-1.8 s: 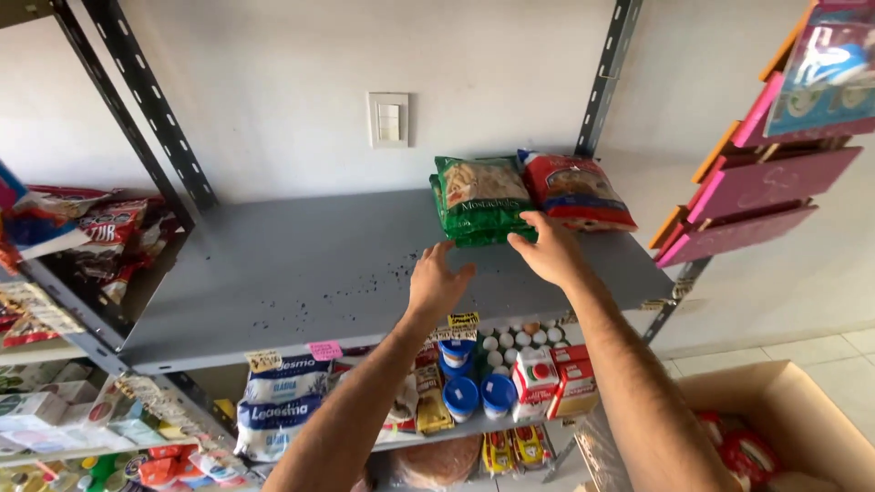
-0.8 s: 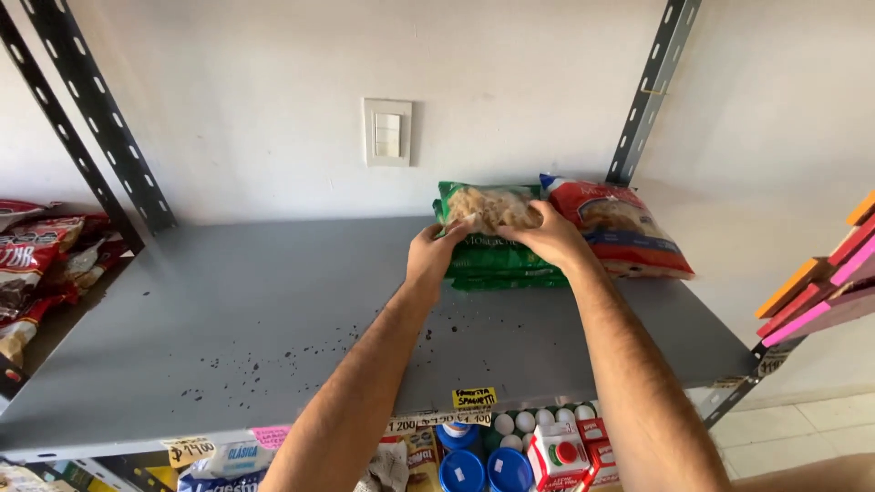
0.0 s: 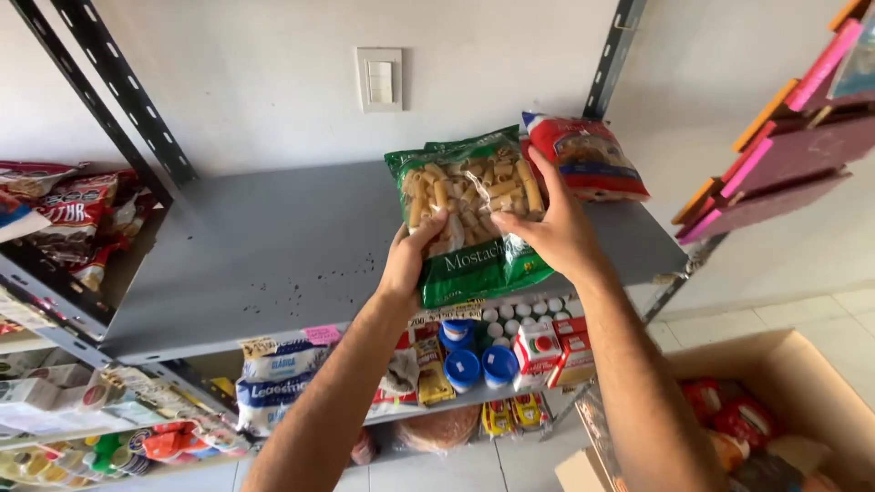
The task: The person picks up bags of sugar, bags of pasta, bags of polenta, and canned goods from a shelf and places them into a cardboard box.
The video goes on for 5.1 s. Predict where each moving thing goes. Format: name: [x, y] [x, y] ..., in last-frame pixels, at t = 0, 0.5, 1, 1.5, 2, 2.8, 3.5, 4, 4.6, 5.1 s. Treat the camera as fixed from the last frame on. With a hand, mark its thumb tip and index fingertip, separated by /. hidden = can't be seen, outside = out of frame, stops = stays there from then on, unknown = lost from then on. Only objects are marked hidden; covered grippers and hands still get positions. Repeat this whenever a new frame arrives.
green bag of mostacholes pasta: [469, 216] [581, 368] [762, 446] [777, 447] [769, 422] [772, 412] stops
green bag of mostacholes pasta: [451, 146] [451, 146] [451, 146] [451, 146] [451, 146] [451, 146] [487, 171] [476, 171] [471, 187] [497, 248]
left hand: [451, 211]/[443, 211] [583, 385]/[562, 358] [792, 418]/[761, 390] [771, 406]/[765, 385] [767, 420]/[770, 413] [619, 345]/[607, 311] [479, 210]/[451, 197] [475, 177]/[444, 180] [465, 181]/[453, 185] [496, 244]/[487, 242]
right hand: [486, 216]/[528, 148] [656, 393]/[656, 362] [834, 472]/[834, 465] [828, 450]/[851, 456] [812, 427]/[836, 426] [617, 336]/[620, 311] [513, 202]/[528, 183] [490, 173]/[516, 165] [475, 177]/[503, 158] [512, 241]/[550, 193]

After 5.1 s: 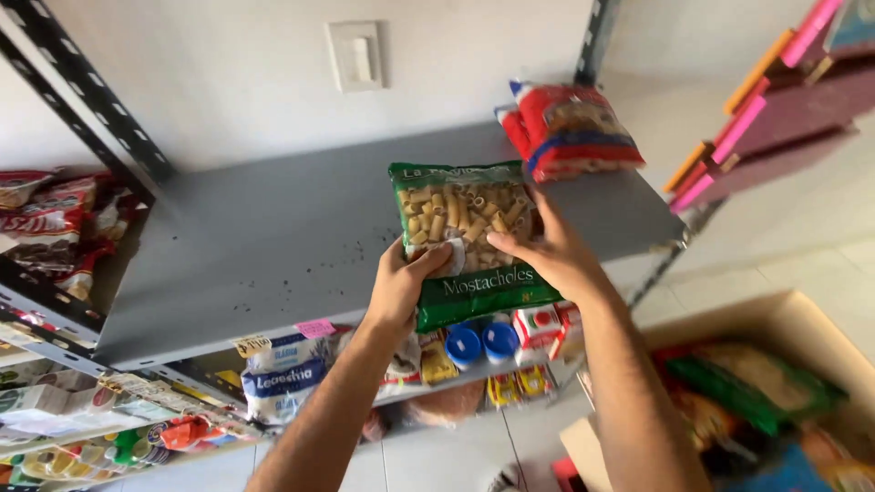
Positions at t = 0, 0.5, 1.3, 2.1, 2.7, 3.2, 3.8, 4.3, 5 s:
green bag of mostacholes pasta: [469, 241] [640, 360] [748, 395] [710, 373] stops
red Okey mostachol pasta bag: [577, 127] [577, 127] [577, 127] [577, 127] [577, 127] [577, 127] [565, 122] [569, 139] [561, 175]
red Okey mostachol pasta bag: [520, 134] [520, 134] [520, 134] [520, 134] [520, 134] [520, 134] [520, 134] [549, 176] [500, 168]
left hand: [462, 240]/[456, 236] [622, 376]/[607, 356] [728, 385]/[730, 367] [692, 384]/[678, 355] [579, 307]/[575, 282] [556, 180]/[527, 172] [554, 135]/[521, 141] [550, 123]/[520, 149] [549, 175]/[522, 175]
right hand: [478, 237]/[522, 177] [677, 367]/[714, 322] [762, 430]/[791, 412] [710, 381]/[731, 357] [598, 325]/[606, 295] [598, 178]/[623, 152] [592, 117]/[614, 124] [579, 123]/[607, 131] [570, 157]/[591, 155]

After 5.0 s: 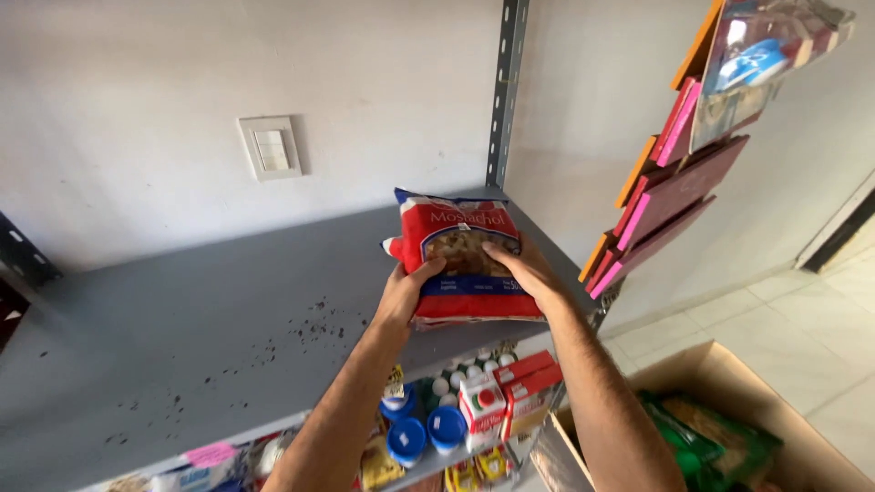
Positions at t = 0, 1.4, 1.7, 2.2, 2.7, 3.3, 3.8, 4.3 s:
red Okey mostachol pasta bag: [468, 257] outside outside outside outside outside hidden hidden
red Okey mostachol pasta bag: [403, 254] outside outside outside outside outside hidden hidden
left hand: [453, 259]/[432, 257] outside outside outside outside outside outside outside
right hand: [471, 239]/[497, 234] outside outside outside outside outside outside outside/[307, 480]

